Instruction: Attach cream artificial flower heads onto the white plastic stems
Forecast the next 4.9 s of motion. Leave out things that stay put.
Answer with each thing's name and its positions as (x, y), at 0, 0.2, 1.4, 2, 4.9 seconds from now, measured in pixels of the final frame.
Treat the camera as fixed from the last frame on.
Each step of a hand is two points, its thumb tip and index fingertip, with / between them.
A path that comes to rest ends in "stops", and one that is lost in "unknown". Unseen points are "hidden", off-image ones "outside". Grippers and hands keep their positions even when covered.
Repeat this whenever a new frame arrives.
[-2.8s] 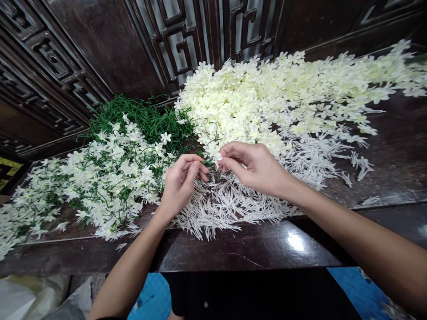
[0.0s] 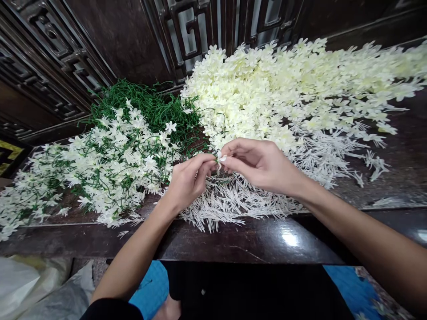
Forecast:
green plastic stem: (218, 164) (216, 161) (218, 163) (217, 162) (212, 177)

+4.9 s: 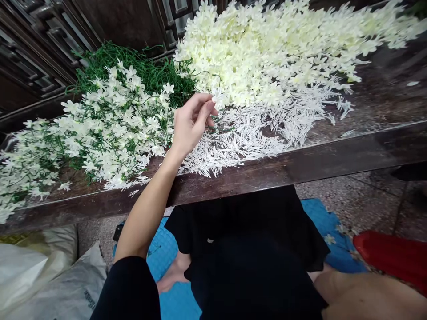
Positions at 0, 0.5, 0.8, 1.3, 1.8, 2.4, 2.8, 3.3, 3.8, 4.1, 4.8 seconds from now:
green plastic stem: (215, 124) (215, 119) (208, 118) (203, 106) (208, 102) (211, 105) (215, 110) (209, 111) (213, 108) stops
cream flower head: hidden hidden hidden hidden (250, 99) (251, 94) (223, 110) (215, 108) (218, 105) (218, 108) (216, 109)
left hand: (215, 103)/(220, 102) (217, 101)/(208, 87) (208, 99)/(200, 100) (212, 104)/(198, 95) (209, 106)/(207, 93) (210, 103)/(209, 96) (222, 113)/(223, 104) (215, 109)/(214, 103) (215, 106)/(220, 104) (219, 113)/(221, 106) (216, 113)/(220, 106)

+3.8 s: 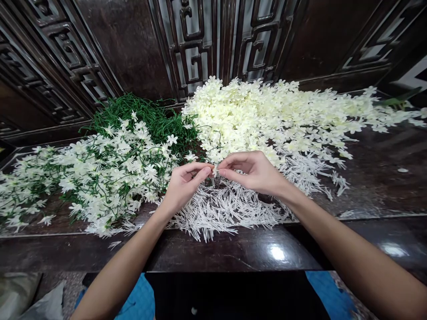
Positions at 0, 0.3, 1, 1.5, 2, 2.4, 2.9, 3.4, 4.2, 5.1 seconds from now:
green plastic stem: (211, 172) (211, 173) (210, 173) (210, 171) (214, 169) (213, 171) (213, 171) (214, 174) (212, 176) (206, 162)
cream flower head: (215, 171) (215, 173) (213, 173) (214, 169) (223, 165) (221, 168) (218, 170) (217, 172) (216, 175) hidden
left hand: (213, 171)/(218, 169) (216, 176)/(218, 171) (213, 176)/(217, 172) (213, 175)/(214, 168) (209, 174)/(210, 166) (210, 172)/(211, 170) (212, 174)/(219, 173) (213, 175)/(217, 184) (211, 176)/(218, 186) (199, 165)/(203, 162)
right hand: (220, 178)/(217, 174) (218, 178)/(217, 171) (216, 177)/(219, 172) (213, 177)/(212, 174) (221, 169)/(222, 167) (222, 169)/(217, 171) (222, 173)/(216, 176) (221, 174)/(215, 179) (223, 175)/(213, 179) (225, 161)/(221, 162)

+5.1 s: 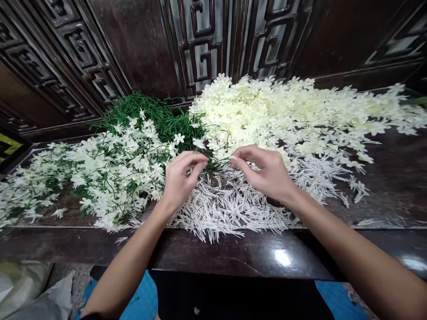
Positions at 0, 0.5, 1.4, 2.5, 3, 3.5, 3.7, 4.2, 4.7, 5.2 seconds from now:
green plastic stem: hidden hidden (200, 158) (199, 171) (199, 176) (203, 181) (201, 178) (201, 179) (204, 182) (205, 183)
cream flower head: hidden hidden hidden hidden (229, 159) (221, 174) (216, 168) (217, 170) (223, 175) (221, 174)
left hand: (205, 165)/(210, 162) (138, 137)/(129, 130) (198, 161)/(199, 155) (208, 164)/(203, 154) (220, 170)/(216, 167) (223, 173)/(220, 171) (218, 169)/(215, 169) (219, 172)/(217, 171) (223, 177)/(223, 174) (221, 176)/(221, 173)
right hand: (233, 161)/(229, 162) (235, 156)/(231, 153) (233, 156)/(225, 152) (243, 168)/(229, 164) (236, 163)/(230, 160) (227, 179)/(225, 173) (230, 186)/(233, 184) (234, 176)/(229, 180) (228, 177)/(224, 179) (227, 177)/(223, 181)

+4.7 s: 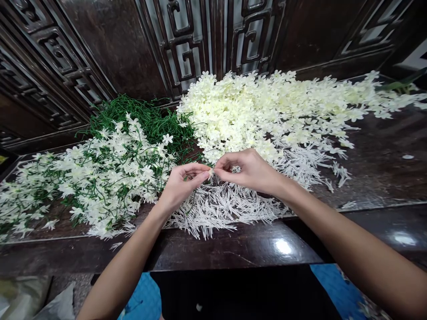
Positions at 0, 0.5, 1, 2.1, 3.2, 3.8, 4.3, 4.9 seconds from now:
green plastic stem: (194, 180) (195, 182) (196, 183) (203, 171) stops
cream flower head: (211, 172) (210, 172) (209, 173) (211, 169) (215, 163) (213, 168) (213, 169) (210, 171)
left hand: (212, 174)/(213, 172) (210, 173)/(211, 170) (209, 172)/(211, 169) (209, 171)/(207, 167) (206, 166)/(208, 170) (210, 173)/(216, 180) (209, 176)/(218, 175) (207, 175)/(209, 181)
right hand: (216, 174)/(213, 176) (215, 174)/(212, 178) (214, 175)/(211, 180) (210, 182)/(204, 154) (214, 165)/(215, 168) (214, 171)/(213, 174) (214, 171)/(212, 175) (210, 175)/(209, 177)

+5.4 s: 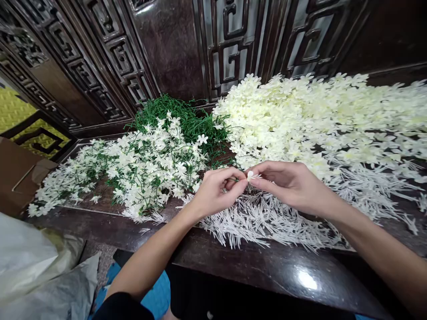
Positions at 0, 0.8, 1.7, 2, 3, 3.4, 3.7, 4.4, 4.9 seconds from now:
green plastic stem: (244, 176) (246, 171) (245, 176) (245, 178) (244, 179) (248, 170) (236, 168) (241, 167) (241, 170)
cream flower head: (252, 176) (256, 168) (252, 175) (251, 177) (252, 180) (263, 168) hidden hidden hidden
left hand: (248, 181)/(248, 188) (247, 172)/(245, 174) (247, 179)/(249, 184) (247, 181)/(250, 186) (246, 181)/(249, 187) (246, 174)/(251, 168) (231, 161)/(222, 155) (241, 169)/(242, 160) (235, 174)/(237, 169)
right hand: (249, 185)/(247, 182) (257, 173)/(255, 177) (257, 177)/(251, 182) (257, 180)/(250, 185) (253, 184)/(253, 189) (256, 175)/(256, 175) (283, 147)/(284, 147) (265, 165)/(265, 160) (257, 179)/(252, 178)

